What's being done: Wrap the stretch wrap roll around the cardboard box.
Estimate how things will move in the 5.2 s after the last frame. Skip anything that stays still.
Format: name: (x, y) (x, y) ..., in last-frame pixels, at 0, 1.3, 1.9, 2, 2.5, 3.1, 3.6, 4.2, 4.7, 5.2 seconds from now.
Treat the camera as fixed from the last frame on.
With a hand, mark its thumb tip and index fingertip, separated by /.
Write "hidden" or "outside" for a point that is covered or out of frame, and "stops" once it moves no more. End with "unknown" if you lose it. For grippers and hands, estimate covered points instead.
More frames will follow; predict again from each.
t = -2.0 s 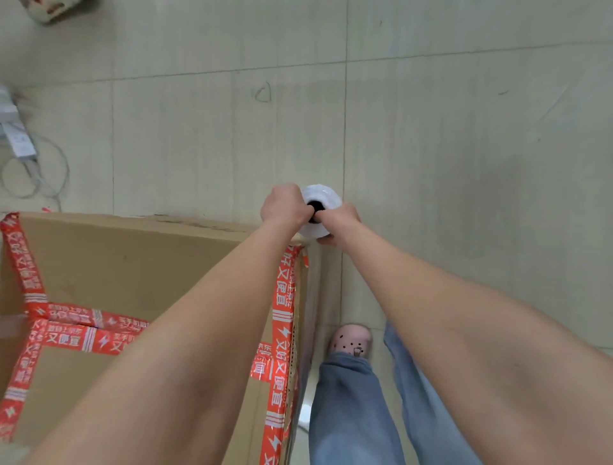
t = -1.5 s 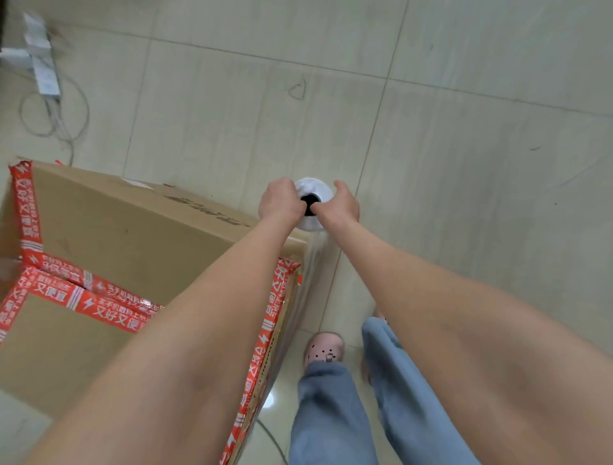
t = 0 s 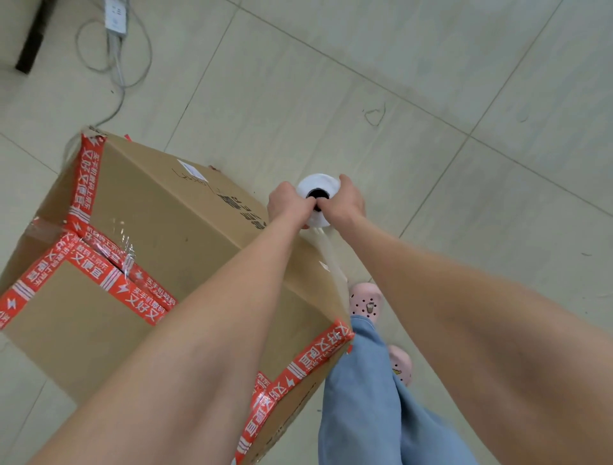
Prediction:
stretch wrap roll: (318, 199) (273, 183) (253, 182) (248, 181) (242, 173) (217, 155) (199, 139) (180, 126) (162, 120) (137, 115)
left hand: (308, 201)/(300, 197) (263, 184)/(257, 180) (240, 182)/(246, 169) (234, 179)/(239, 165) (223, 174)/(229, 169) (198, 155)/(201, 146) (184, 141)/(181, 143) (158, 118)/(163, 118) (139, 116)/(141, 115) (118, 115)/(117, 114)
right hand: (323, 199)/(338, 176) (285, 174)/(274, 150) (253, 171)/(240, 167) (246, 168)/(227, 166) (240, 161)/(228, 168) (219, 153)/(216, 149) (197, 124)/(179, 121) (175, 112)/(170, 119) (163, 112)/(160, 117) (134, 113)/(149, 97)

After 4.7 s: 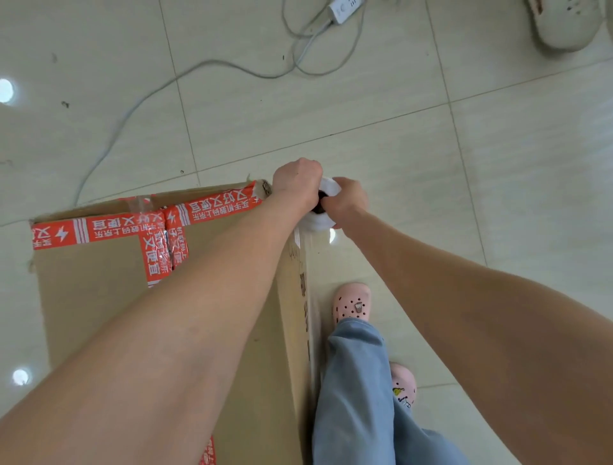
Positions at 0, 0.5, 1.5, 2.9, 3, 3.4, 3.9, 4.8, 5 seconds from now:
stretch wrap roll: (320, 202) (304, 178) (261, 145) (204, 147) (204, 148) (185, 150) (175, 156) (144, 149) (142, 167)
left hand: (306, 186)/(307, 181) (290, 166)/(290, 164) (246, 146)/(244, 146) (194, 150)/(190, 153) (196, 153)/(189, 156) (182, 156)/(172, 161) (173, 163)/(164, 170) (135, 151)/(130, 163) (134, 171)/(130, 185)
right hand: (328, 200)/(320, 195) (305, 178)/(326, 164) (262, 147)/(265, 141) (204, 141)/(211, 121) (204, 149)/(220, 141) (183, 139)/(178, 128) (174, 146)/(174, 140) (139, 143)/(145, 142) (136, 160)/(143, 158)

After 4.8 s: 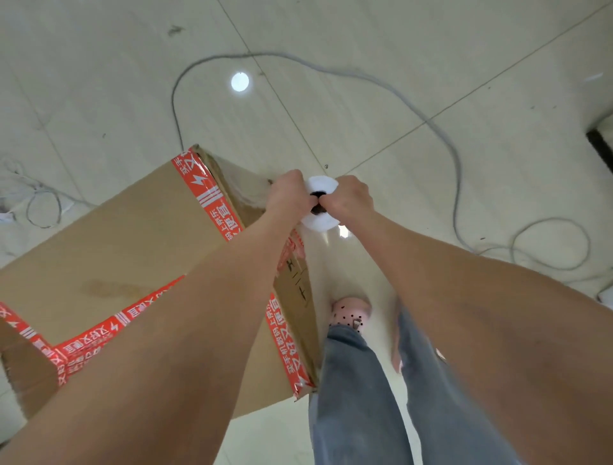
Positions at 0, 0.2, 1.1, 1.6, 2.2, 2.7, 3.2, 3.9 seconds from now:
stretch wrap roll: (319, 202) (300, 203) (283, 183) (269, 165) (254, 142) (235, 126) (222, 132) (191, 137)
left hand: (312, 197)/(299, 189) (292, 201)/(279, 191) (268, 169)/(270, 161) (257, 159)/(250, 153) (242, 135)/(238, 131) (226, 123)/(215, 119) (213, 128)/(208, 124) (182, 139)/(173, 143)
right hand: (321, 200)/(328, 195) (304, 199)/(311, 195) (281, 173)/(294, 155) (275, 159)/(280, 155) (247, 143)/(268, 140) (238, 118)/(244, 113) (223, 130)/(234, 126) (190, 137)/(205, 129)

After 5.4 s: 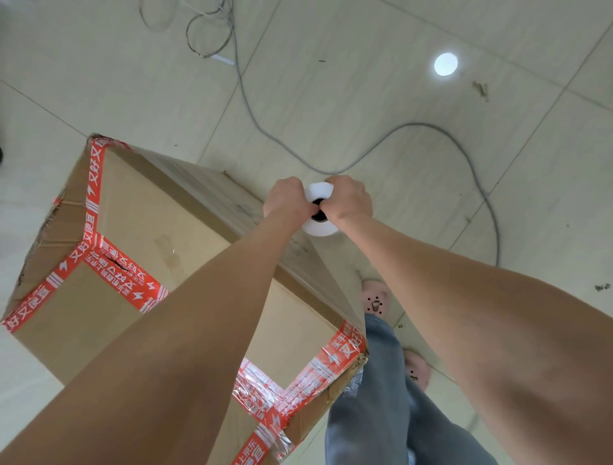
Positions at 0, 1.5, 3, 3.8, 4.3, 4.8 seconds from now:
stretch wrap roll: (320, 209) (270, 175) (230, 143) (212, 119) (185, 111) (163, 124)
left hand: (312, 208)/(299, 203) (266, 176)/(254, 183) (220, 142)/(209, 146) (200, 119)/(194, 125) (173, 113)/(169, 119) (146, 126)/(147, 128)
right hand: (326, 201)/(324, 193) (277, 172)/(278, 164) (229, 136)/(241, 125) (211, 126)/(230, 120) (184, 103)/(186, 100) (161, 123)/(174, 119)

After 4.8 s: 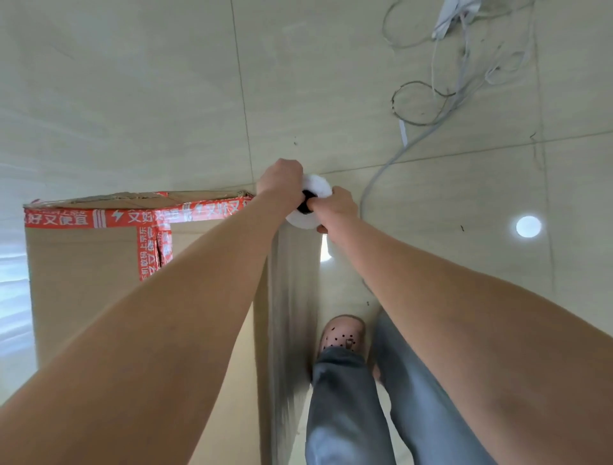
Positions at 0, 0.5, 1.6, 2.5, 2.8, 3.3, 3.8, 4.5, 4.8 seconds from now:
stretch wrap roll: (307, 201) (298, 173) (245, 160) (207, 145) (192, 150) (166, 148) (145, 155) (126, 158) (102, 165)
left hand: (293, 192)/(293, 189) (292, 170)/(283, 163) (234, 152)/(232, 152) (195, 146)/(192, 149) (182, 152)/(176, 157) (158, 155)/(154, 161) (140, 163)/(138, 170) (111, 162)/(113, 165) (95, 171)/(85, 173)
right hand: (307, 204)/(319, 199) (294, 178)/(322, 172) (251, 155)/(257, 149) (209, 136)/(210, 133) (184, 149)/(212, 149) (159, 142)/(168, 134) (143, 151)/(147, 147) (116, 158)/(131, 148) (101, 159)/(100, 158)

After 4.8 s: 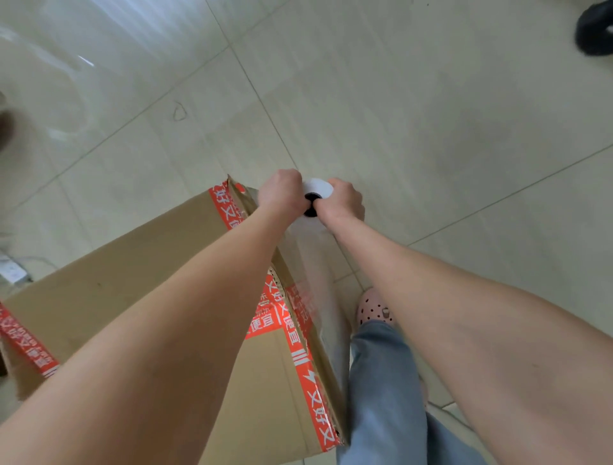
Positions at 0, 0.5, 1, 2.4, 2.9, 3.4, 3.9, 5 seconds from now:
stretch wrap roll: (311, 204) (296, 186) (291, 167) (246, 142) (208, 144) (196, 151) (188, 145) (131, 187)
left hand: (302, 199)/(296, 193) (286, 180)/(277, 176) (277, 162)/(268, 156) (231, 136)/(235, 130) (196, 148)/(192, 148) (193, 154)/(190, 162) (178, 152)/(172, 153) (131, 191)/(120, 202)
right hand: (318, 203)/(318, 195) (289, 188)/(313, 187) (296, 167)/(301, 153) (247, 137)/(247, 129) (208, 127)/(193, 118) (187, 132)/(172, 132) (185, 137)/(180, 132) (122, 178)/(117, 166)

